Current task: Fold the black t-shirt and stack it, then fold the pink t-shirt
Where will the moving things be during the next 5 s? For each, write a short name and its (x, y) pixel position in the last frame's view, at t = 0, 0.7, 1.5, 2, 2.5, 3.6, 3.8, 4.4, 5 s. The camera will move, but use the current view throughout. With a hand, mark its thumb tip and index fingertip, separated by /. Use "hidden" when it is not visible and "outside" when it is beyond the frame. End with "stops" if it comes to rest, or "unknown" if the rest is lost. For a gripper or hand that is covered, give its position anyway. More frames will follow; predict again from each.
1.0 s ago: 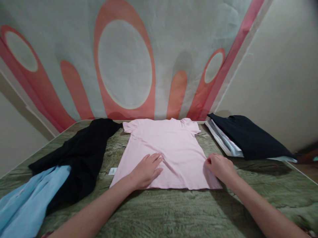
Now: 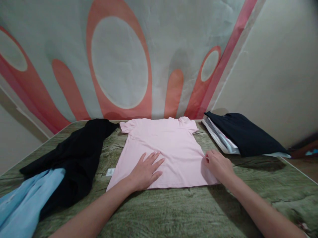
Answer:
right hand: (207, 157)/(207, 158) (201, 163)/(201, 152) (198, 146)/(198, 143) (166, 153)/(161, 150) (173, 148)/(169, 144) (175, 152)/(171, 143) (186, 141)/(188, 134) (152, 154)/(147, 149) (172, 138)/(169, 134)

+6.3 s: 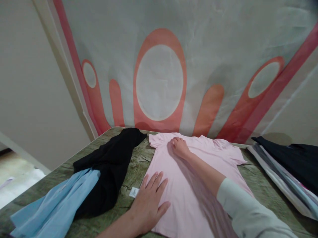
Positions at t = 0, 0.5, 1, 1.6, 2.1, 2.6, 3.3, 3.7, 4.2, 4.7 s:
left hand: (169, 204)/(169, 181) (169, 202)/(170, 181) (169, 202)/(170, 180) (167, 200)/(170, 180) (168, 200)/(170, 180) (167, 201)/(170, 180) (169, 201)/(172, 179) (168, 202)/(171, 180) (171, 200)/(170, 179) (160, 159)/(159, 150)
right hand: (172, 145)/(170, 143) (175, 149)/(171, 144) (191, 150)/(187, 146) (194, 166)/(188, 156) (199, 163)/(196, 154) (214, 146)/(212, 144) (207, 145)/(203, 142) (205, 150)/(202, 146) (202, 161)/(198, 154) unknown

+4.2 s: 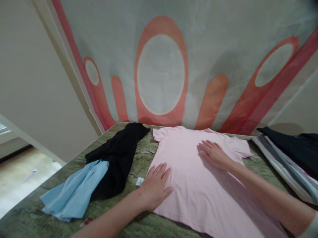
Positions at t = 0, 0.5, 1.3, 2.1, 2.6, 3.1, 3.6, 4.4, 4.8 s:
pink t-shirt: (198, 169) (198, 169) (195, 168) (199, 169) (198, 171) (192, 174) (186, 166) (186, 163) (185, 163)
left hand: (173, 186)/(172, 168) (162, 151)/(162, 143) (171, 164)/(171, 153) (194, 217)/(202, 199) (205, 237)/(213, 210) (201, 202)/(206, 185) (202, 150)/(200, 142) (208, 128)/(204, 130) (204, 129)/(201, 131)

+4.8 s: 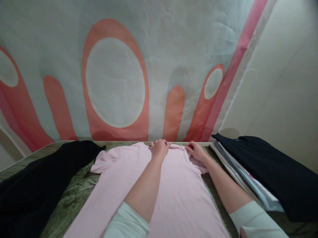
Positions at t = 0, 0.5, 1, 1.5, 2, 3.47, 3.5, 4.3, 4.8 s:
left hand: (170, 143)/(167, 145) (171, 139)/(168, 142) (169, 139)/(169, 140) (169, 139)/(169, 140) (167, 142)/(168, 141) (175, 147)/(173, 147) stops
right hand: (187, 147)/(186, 148) (188, 147)/(187, 149) (189, 147)/(189, 151) (193, 149)/(193, 152) (193, 150)/(194, 152) (187, 147)/(187, 149) (187, 147)/(187, 149) (177, 145)/(178, 147) (178, 144)/(179, 145)

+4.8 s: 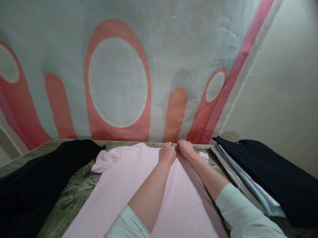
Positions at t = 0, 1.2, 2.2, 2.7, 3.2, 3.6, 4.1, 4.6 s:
pink t-shirt: (152, 191) (149, 193) (150, 192) (150, 194) (150, 194) (149, 194) (154, 197) (156, 198)
left hand: (175, 148)/(176, 150) (175, 148)/(175, 147) (188, 156)/(177, 145) (189, 156)/(178, 144) (178, 149)/(177, 147) (175, 150)/(178, 149) (179, 159)/(176, 152) (133, 156)/(131, 148)
right hand: (179, 146)/(179, 146) (196, 152)/(197, 151) (194, 148)/(193, 148) unknown

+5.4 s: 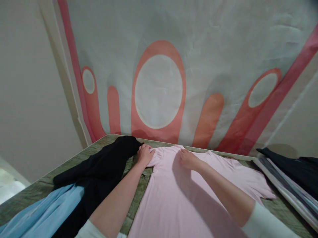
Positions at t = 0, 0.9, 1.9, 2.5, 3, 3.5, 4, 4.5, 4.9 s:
left hand: (154, 150)/(151, 149) (153, 153)/(147, 154) (179, 183)/(173, 168) (177, 174)/(175, 162) (177, 163)/(173, 155) stops
right hand: (179, 158)/(179, 154) (172, 157)/(174, 151) (173, 158)/(174, 151) (174, 157)/(175, 151) (177, 155)/(175, 151) (179, 148)/(178, 148) (177, 146)/(177, 147) (179, 144)/(178, 145) (177, 154)/(175, 151)

